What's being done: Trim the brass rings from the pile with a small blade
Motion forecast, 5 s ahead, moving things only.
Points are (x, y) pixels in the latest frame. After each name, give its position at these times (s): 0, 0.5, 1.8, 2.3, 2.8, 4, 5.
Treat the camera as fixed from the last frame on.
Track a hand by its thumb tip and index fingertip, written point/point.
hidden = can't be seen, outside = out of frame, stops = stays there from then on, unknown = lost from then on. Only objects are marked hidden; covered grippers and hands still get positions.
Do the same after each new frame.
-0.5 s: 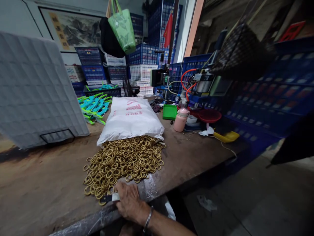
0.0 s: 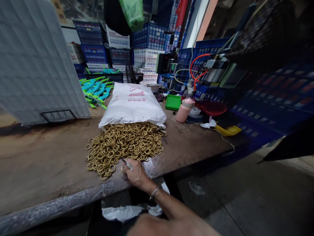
small blade with white-wrapped handle: (128, 165) (146, 155) (133, 174) (134, 175) (126, 181) (126, 185) (122, 190)
brass ring: (123, 170) hidden (125, 181) (124, 183) (120, 186) (118, 183) (112, 191)
right hand: (125, 167)/(124, 170) (136, 166)/(134, 167) (126, 175)/(127, 182) (131, 177)/(129, 178) (131, 187)/(126, 184) (132, 191)/(127, 189) (128, 195)/(122, 193)

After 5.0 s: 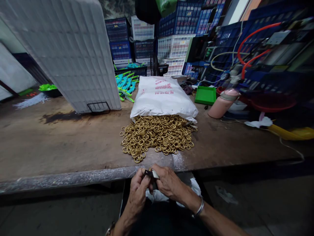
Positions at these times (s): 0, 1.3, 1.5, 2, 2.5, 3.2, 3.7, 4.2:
small blade with white-wrapped handle: (153, 174) (146, 154) (144, 152) (150, 159) (155, 154) (155, 154) (151, 165) (149, 156)
brass ring: (147, 172) (141, 177) (138, 176) hidden hidden hidden hidden hidden
brass ring: hidden hidden hidden (144, 163) (148, 160) (148, 162) (144, 161) (147, 170)
left hand: (150, 174)/(151, 181) (141, 174)/(146, 180) (138, 174)/(139, 174) (143, 163)/(145, 166) (148, 160)/(149, 163) (147, 160)/(149, 166) (148, 161)/(148, 167) (145, 168)/(146, 176)
right hand: (159, 180)/(153, 177) (149, 157)/(148, 155) (147, 154)/(147, 151) (150, 161)/(150, 162) (150, 155)/(151, 163) (151, 156)/(152, 162) (156, 168)/(151, 168) (154, 161)/(150, 158)

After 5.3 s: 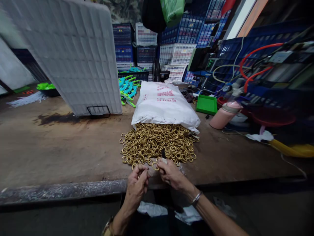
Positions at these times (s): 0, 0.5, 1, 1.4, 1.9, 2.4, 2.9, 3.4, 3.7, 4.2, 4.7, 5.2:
small blade with white-wrapped handle: (164, 157) (161, 165) (159, 166) (159, 169) (153, 176) (152, 178) (151, 162) (154, 162) (157, 166) (157, 166) (155, 168) (152, 178)
brass ring: (156, 166) (155, 178) (151, 174) (150, 175) (147, 177) (147, 175) (147, 184) hidden hidden hidden hidden hidden
brass ring: hidden hidden hidden hidden hidden hidden hidden (151, 168) (149, 175) (149, 175) (148, 177) (145, 177)
left hand: (148, 169)/(148, 170) (152, 179)/(157, 173) (153, 177)/(154, 180) (151, 175)/(151, 182) (150, 177)/(150, 185) (150, 177)/(151, 184) (146, 177)/(150, 187) (145, 176)/(144, 177) (150, 177)/(151, 173) (148, 178)/(151, 178) (148, 175)/(149, 186) (147, 175)/(147, 183)
right hand: (155, 163)/(158, 167) (154, 176)/(156, 179) (153, 169)/(155, 175) (155, 172)/(156, 177) (158, 183)/(153, 182) (158, 184)/(152, 181) (154, 165)/(153, 162) (153, 167)/(153, 168) (152, 175)/(153, 176) (150, 170)/(150, 175) (150, 170)/(150, 177) (156, 184)/(152, 184)

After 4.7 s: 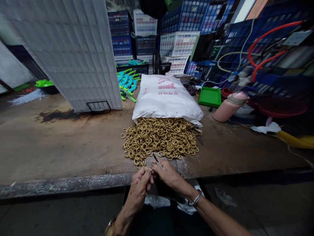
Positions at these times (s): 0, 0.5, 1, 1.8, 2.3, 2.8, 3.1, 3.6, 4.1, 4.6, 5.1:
small blade with white-wrapped handle: (158, 161) (154, 171) (147, 161) (156, 170) (160, 161) (158, 162) (156, 169) (152, 171) (152, 159) (139, 155) (155, 153)
brass ring: (151, 170) (148, 170) (151, 184) hidden hidden hidden hidden hidden hidden hidden hidden
brass ring: hidden hidden hidden (151, 173) (152, 169) (151, 169) (149, 169) (146, 169) (150, 174) hidden hidden
brass ring: hidden hidden hidden hidden hidden hidden hidden hidden hidden (138, 163) (146, 160)
bunch of brass rings: hidden hidden hidden hidden (143, 176) hidden hidden hidden (145, 193) (135, 187) (139, 180)
left hand: (150, 169)/(152, 179) (150, 169)/(150, 177) (151, 179)/(156, 190) (152, 169)/(152, 174) (153, 168)/(153, 171) (151, 168)/(151, 177) (149, 168)/(149, 173) (150, 169)/(149, 174) (148, 175)/(151, 184) (137, 172)/(139, 170) (142, 165)/(142, 164)
right hand: (152, 163)/(152, 170) (158, 177)/(155, 177) (150, 164)/(149, 162) (158, 172)/(156, 171) (154, 162)/(154, 172) (152, 164)/(154, 170) (155, 170)/(155, 173) (158, 176)/(153, 173) (156, 164)/(151, 161) (143, 158)/(141, 155) (148, 155)/(149, 161)

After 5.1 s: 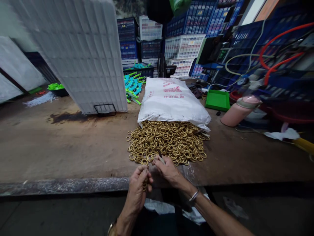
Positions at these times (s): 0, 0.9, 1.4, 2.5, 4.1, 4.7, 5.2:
small blade with white-wrapped handle: (161, 158) (162, 163) (158, 167) (156, 172) (157, 162) (161, 162) (162, 164)
bunch of brass rings: (145, 186) (145, 177) (146, 180) (145, 178) (141, 177) (143, 178) hidden
left hand: (148, 169)/(148, 168) (154, 169)/(153, 171) (156, 174)/(156, 174) (154, 171)/(153, 178) (152, 170)/(152, 167) (154, 172)/(155, 173) (151, 171)/(151, 176)
right hand: (154, 160)/(155, 165) (155, 165)/(155, 169) (153, 167)/(156, 173) (162, 178)/(157, 173) (151, 171)/(152, 171) (154, 165)/(157, 171) (155, 164)/(156, 171)

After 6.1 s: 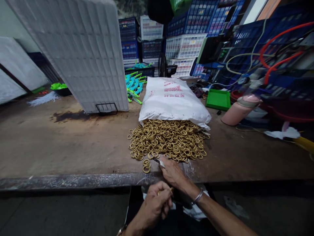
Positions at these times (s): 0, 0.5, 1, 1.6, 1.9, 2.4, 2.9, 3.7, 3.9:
small blade with white-wrapped handle: (160, 163) (148, 166) (154, 163) (162, 164) (163, 164) (163, 162) (162, 164) (158, 163) (152, 162)
brass ring: (146, 169) (146, 170) (151, 168) (156, 173) (155, 171) (156, 171) (154, 170) (158, 180) (153, 181)
left hand: (171, 189)/(170, 196) (172, 186)/(174, 188) (173, 197)/(174, 203) (159, 179)/(162, 175) (157, 173)/(155, 178) (156, 171)/(157, 177) (155, 170)/(155, 177) (157, 180)/(157, 187) (153, 181)/(157, 187)
right hand: (163, 166)/(159, 164) (149, 169)/(149, 164) (156, 166)/(154, 165) (160, 177)/(161, 176) (157, 169)/(158, 172) (156, 165)/(159, 174) (155, 165)/(157, 173) (164, 170)/(159, 166) (157, 167)/(152, 163)

